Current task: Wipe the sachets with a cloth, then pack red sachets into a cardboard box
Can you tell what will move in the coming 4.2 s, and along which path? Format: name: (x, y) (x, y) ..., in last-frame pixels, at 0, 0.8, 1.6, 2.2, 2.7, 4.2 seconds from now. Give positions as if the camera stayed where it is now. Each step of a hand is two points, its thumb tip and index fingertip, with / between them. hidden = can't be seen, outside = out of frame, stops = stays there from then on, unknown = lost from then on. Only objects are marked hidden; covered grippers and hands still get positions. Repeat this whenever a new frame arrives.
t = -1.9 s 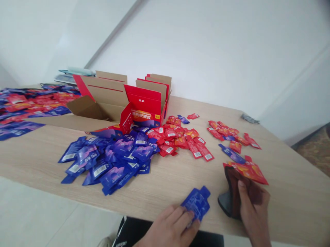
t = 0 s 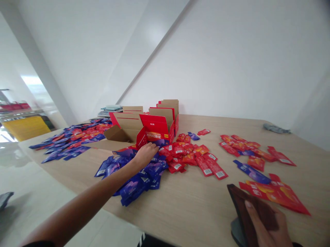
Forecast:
brown and grey cloth: (250, 218) (240, 236) outside outside (258, 239) (224, 211)
red sachet: (256, 189) (256, 189) (247, 183) (212, 217) (210, 221) (204, 220)
left hand: (155, 151)/(158, 150) (245, 193)/(234, 194) (235, 184)/(235, 188) (209, 234)/(204, 204) outside/(208, 240) outside
right hand: (247, 204)/(259, 203) (233, 221)/(234, 212) outside (270, 234)/(259, 220) (255, 210)/(251, 204) (220, 199)/(224, 191)

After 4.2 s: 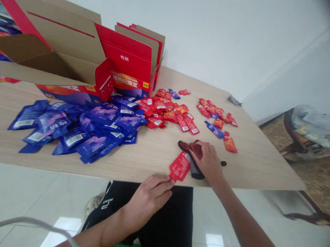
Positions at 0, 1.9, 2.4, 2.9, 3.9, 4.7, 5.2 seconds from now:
brown and grey cloth: (194, 158) (215, 159) hidden hidden (210, 161) (210, 163) (211, 165)
red sachet: (180, 167) (157, 138) (123, 82) hidden hidden hidden (191, 91)
left hand: (172, 198)/(174, 194) (148, 123)/(152, 126) (123, 78)/(125, 82) (126, 110)/(128, 109) unknown
right hand: (193, 151)/(197, 145) (216, 157)/(226, 150) unknown

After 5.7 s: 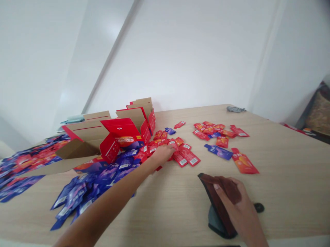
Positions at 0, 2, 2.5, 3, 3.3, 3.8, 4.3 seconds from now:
brown and grey cloth: (219, 202) hidden outside (274, 204) (202, 215) (208, 182) (207, 178)
red sachet: (244, 163) (225, 196) (204, 198) (203, 202) (202, 198) (204, 209) (205, 207)
left hand: (175, 155)/(175, 152) (225, 221)/(230, 203) (210, 224)/(208, 207) (211, 241)/(209, 217) outside/(208, 229) outside/(206, 232) (202, 246)/(207, 232)

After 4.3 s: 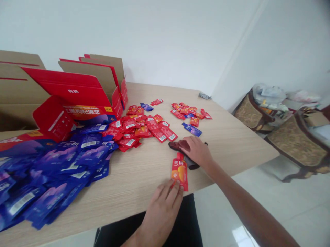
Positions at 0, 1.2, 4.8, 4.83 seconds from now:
brown and grey cloth: (185, 151) (203, 160) (197, 157) (197, 157)
red sachet: (179, 173) (166, 175) hidden hidden
left hand: (178, 199)/(182, 189) (161, 192)/(162, 183) (113, 136)/(119, 132) (120, 134)/(125, 132)
right hand: (182, 147)/(184, 143) (203, 149)/(209, 147) (198, 149)/(202, 147) (198, 149)/(202, 147)

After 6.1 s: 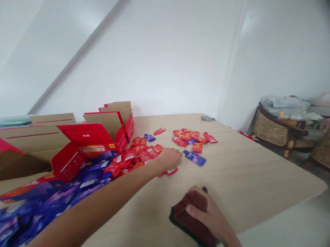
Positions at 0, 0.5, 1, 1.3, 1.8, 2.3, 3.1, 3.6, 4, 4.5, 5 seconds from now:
brown and grey cloth: (191, 215) (200, 221) (211, 226) (217, 230) (180, 214) (172, 192) (173, 195) (173, 201) (193, 194) (194, 191) (195, 191)
blue sachet: (195, 158) (198, 163) (181, 218) (167, 228) (162, 232) (161, 231) (161, 233) (158, 234) (161, 229) outside (149, 222)
left hand: (183, 160)/(179, 158) (201, 172)/(201, 164) outside/(190, 226) outside/(172, 238) outside outside outside outside outside outside (140, 235)/(140, 222)

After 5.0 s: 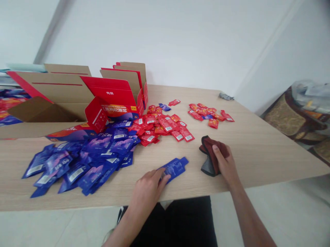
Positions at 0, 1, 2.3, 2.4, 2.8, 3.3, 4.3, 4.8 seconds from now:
brown and grey cloth: (211, 155) (179, 166) (168, 176) (172, 172) (188, 156) (204, 153) (203, 156) (202, 156)
blue sachet: (172, 169) (168, 176) (165, 185) (166, 181) (171, 174) (170, 175) hidden hidden
left hand: (166, 176)/(165, 168) (167, 203)/(171, 192) (168, 203)/(170, 195) (167, 203)/(171, 191) (167, 203)/(170, 192) (170, 206)/(174, 188) (121, 138)/(130, 130) (115, 131)/(123, 125)
right hand: (215, 146)/(216, 144) (175, 162)/(178, 156) (167, 175)/(168, 167) (171, 170)/(172, 161) (187, 153)/(191, 145) (205, 147)/(215, 145) (207, 146)/(211, 145) (204, 146)/(209, 145)

